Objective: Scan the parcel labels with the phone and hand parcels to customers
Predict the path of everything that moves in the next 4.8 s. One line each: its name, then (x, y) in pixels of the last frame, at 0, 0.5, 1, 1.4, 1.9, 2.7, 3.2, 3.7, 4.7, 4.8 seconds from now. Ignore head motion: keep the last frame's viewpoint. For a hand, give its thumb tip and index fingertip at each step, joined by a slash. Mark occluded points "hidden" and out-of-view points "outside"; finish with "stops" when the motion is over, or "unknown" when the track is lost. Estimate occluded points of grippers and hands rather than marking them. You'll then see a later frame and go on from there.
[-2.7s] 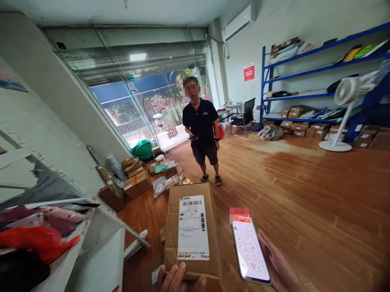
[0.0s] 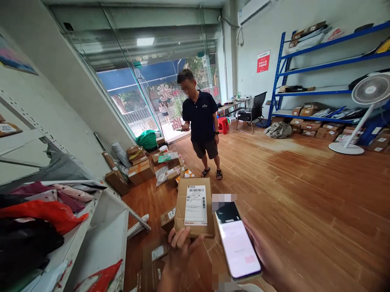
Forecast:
smartphone: (236, 240) (208, 240) (207, 240) (203, 236) (208, 223) hidden hidden (206, 135) (192, 131) (193, 131)
cardboard parcel with white shipping label: (194, 208) (194, 201) (193, 202) (192, 201) (196, 212) (201, 153) (202, 141) (195, 106) stops
left hand: (191, 237)/(203, 238) (187, 241)/(195, 232) (188, 238)/(194, 234) (186, 236)/(192, 231) (190, 239)/(199, 238) (202, 159)/(206, 151) (203, 144)/(207, 137) (200, 136)/(201, 135) (189, 133)/(190, 136) (189, 132)/(191, 135)
right hand: (240, 220)/(229, 223) (214, 216)/(201, 218) (214, 216)/(202, 217) (209, 214)/(199, 213) (211, 197)/(203, 206) unknown

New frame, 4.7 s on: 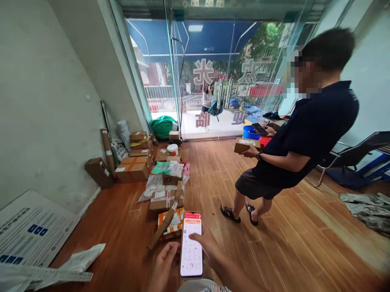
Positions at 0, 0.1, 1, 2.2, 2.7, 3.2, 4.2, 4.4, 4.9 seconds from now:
smartphone: (192, 244) (195, 242) (199, 243) (180, 269) (166, 281) (165, 278) outside outside outside
left hand: (178, 244)/(181, 248) (180, 241)/(184, 244) (187, 240)/(199, 236) (165, 264)/(178, 258) unknown
right hand: (190, 236)/(192, 224) (193, 236)/(194, 223) (200, 234)/(197, 224) (182, 256)/(183, 248) (162, 273)/(165, 260) (162, 271)/(164, 260) outside outside outside

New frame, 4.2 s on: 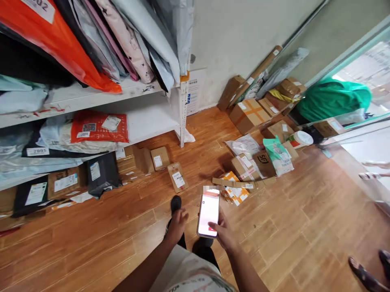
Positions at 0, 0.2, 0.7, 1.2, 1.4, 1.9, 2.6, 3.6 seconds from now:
smartphone: (209, 213) (192, 192) (181, 182) (176, 180) stops
left hand: (184, 212)/(182, 209) (175, 224)/(171, 215) (178, 244)/(175, 231) (178, 241)/(179, 232) (178, 241)/(178, 232) (177, 238)/(177, 231) unknown
right hand: (210, 222)/(213, 201) (196, 193)/(196, 186) (183, 179)/(183, 179) (180, 176)/(177, 177) (180, 176)/(177, 177) (180, 176)/(177, 177) (181, 179)/(178, 180) (182, 179)/(179, 180)

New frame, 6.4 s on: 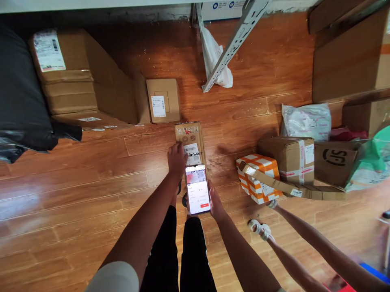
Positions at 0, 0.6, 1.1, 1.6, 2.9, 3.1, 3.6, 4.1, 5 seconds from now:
smartphone: (198, 190) (202, 187) (203, 185) (205, 183) (206, 140) (205, 141) (206, 141) (206, 141) (221, 160)
left hand: (187, 155)/(183, 144) (185, 148)/(187, 146) (186, 145)/(188, 146) (186, 148)/(188, 147) (187, 149)/(187, 145) stops
right hand: (212, 187)/(200, 180) (216, 184)/(205, 178) (216, 183)/(206, 177) (215, 182)/(203, 176) (194, 148)/(211, 140) (194, 149)/(210, 141) (194, 149)/(211, 141) (195, 149)/(212, 141) (208, 165)/(223, 157)

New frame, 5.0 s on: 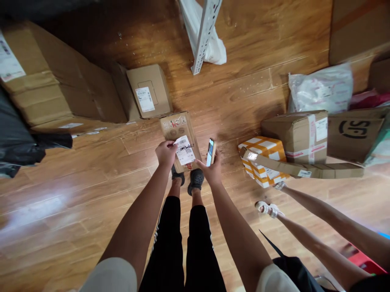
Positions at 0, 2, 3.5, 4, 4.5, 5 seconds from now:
smartphone: (211, 152) (190, 180) (186, 181) (188, 184) (191, 184) (198, 181)
right hand: (196, 160)/(214, 148) (202, 165)/(181, 170) (200, 168)/(179, 169) (204, 171)/(178, 174) (202, 179)/(192, 168) (201, 205)/(200, 177)

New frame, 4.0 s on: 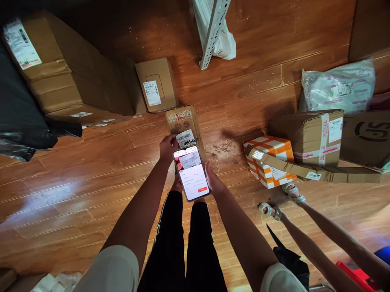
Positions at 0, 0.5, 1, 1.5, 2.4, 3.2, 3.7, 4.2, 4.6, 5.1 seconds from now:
smartphone: (192, 174) (195, 174) (201, 172) (214, 177) (218, 174) (224, 179) (228, 193) (233, 213) (237, 216) (235, 211)
left hand: (176, 141)/(178, 136) (179, 137)/(180, 136) (180, 137)/(179, 135) (179, 137)/(179, 135) (188, 150)/(188, 135) (189, 166)/(191, 167) (207, 204)/(213, 180) (225, 261)/(214, 191) (228, 242)/(218, 192) (223, 239)/(218, 190)
right hand: (208, 161)/(182, 164) (207, 169)/(197, 159) (204, 195)/(204, 169) (212, 195)/(216, 171) (217, 189)/(221, 165) (226, 192)/(229, 168) (242, 211)/(234, 183) (265, 220)/(238, 196) (267, 226)/(243, 199) (254, 219)/(242, 200)

